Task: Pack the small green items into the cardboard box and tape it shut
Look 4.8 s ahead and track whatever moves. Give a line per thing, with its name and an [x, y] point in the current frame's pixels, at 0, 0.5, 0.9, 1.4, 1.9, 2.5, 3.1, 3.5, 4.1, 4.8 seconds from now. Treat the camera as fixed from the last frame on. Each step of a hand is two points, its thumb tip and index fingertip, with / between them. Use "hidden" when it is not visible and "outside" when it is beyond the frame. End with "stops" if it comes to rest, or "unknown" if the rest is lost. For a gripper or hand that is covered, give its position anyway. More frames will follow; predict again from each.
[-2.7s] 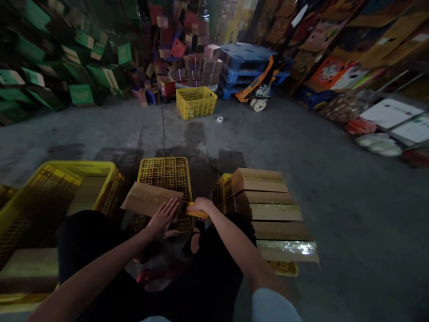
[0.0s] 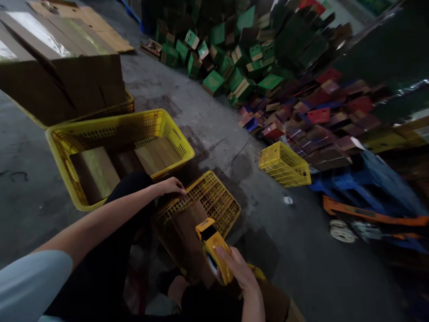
left hand: [190, 196]/[184, 195] [185, 194]/[182, 194] [186, 203]/[183, 204] [188, 209]/[189, 205] [190, 214]/[190, 207] [187, 247]/[200, 218] [184, 250]/[199, 220] [186, 261]/[204, 229] [181, 242]/[202, 220] [181, 247]/[203, 223]
right hand: [216, 245]/[216, 254] [211, 236]/[210, 248] [210, 236]/[209, 249] [211, 239]/[210, 251] [211, 239]/[209, 252] [211, 238]/[208, 251] [214, 247]/[214, 262] [213, 245]/[213, 260] [209, 239]/[210, 256] unknown

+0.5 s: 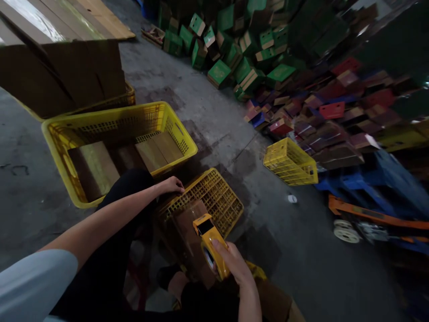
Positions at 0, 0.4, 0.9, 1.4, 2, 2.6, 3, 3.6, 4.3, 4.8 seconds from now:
yellow tape dispenser: [212, 246] [211, 246] [212, 249] [212, 250] [211, 251] [216, 258] [215, 258] [210, 246] [213, 260] [216, 270]
left hand: [187, 192]/[183, 192] [187, 201]/[184, 202] [189, 207]/[190, 203] [191, 213]/[191, 206] [187, 247]/[202, 218] [184, 249]/[200, 219] [186, 261]/[205, 229] [182, 241]/[203, 219] [181, 246]/[204, 223] [184, 256]/[208, 234]
right hand: [213, 238]/[211, 250] [211, 238]/[210, 251] [212, 241]/[211, 253] [213, 241]/[210, 253] [212, 240]/[209, 253] [215, 249]/[215, 264] [214, 247]/[214, 262] [210, 240]/[210, 258] unknown

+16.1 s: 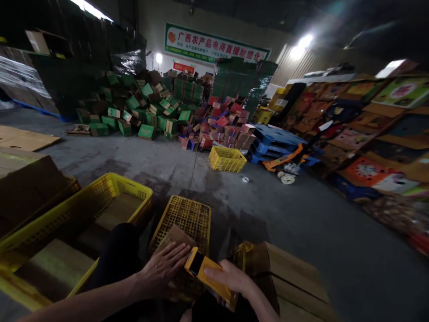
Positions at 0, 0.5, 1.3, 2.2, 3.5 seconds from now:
yellow tape dispenser: [210, 278] [212, 282] [203, 279] [200, 273] hidden
small brown cardboard box: [173, 255] [171, 252] [169, 251] [173, 255] [169, 264]
left hand: [177, 295]/[191, 253] [173, 286]/[188, 249] [165, 232]/[166, 230] [168, 235]/[169, 235] [153, 252]/[156, 228]
right hand: [206, 269]/[213, 277] [208, 272]/[213, 282] [198, 269]/[203, 280] [197, 265]/[200, 278] unknown

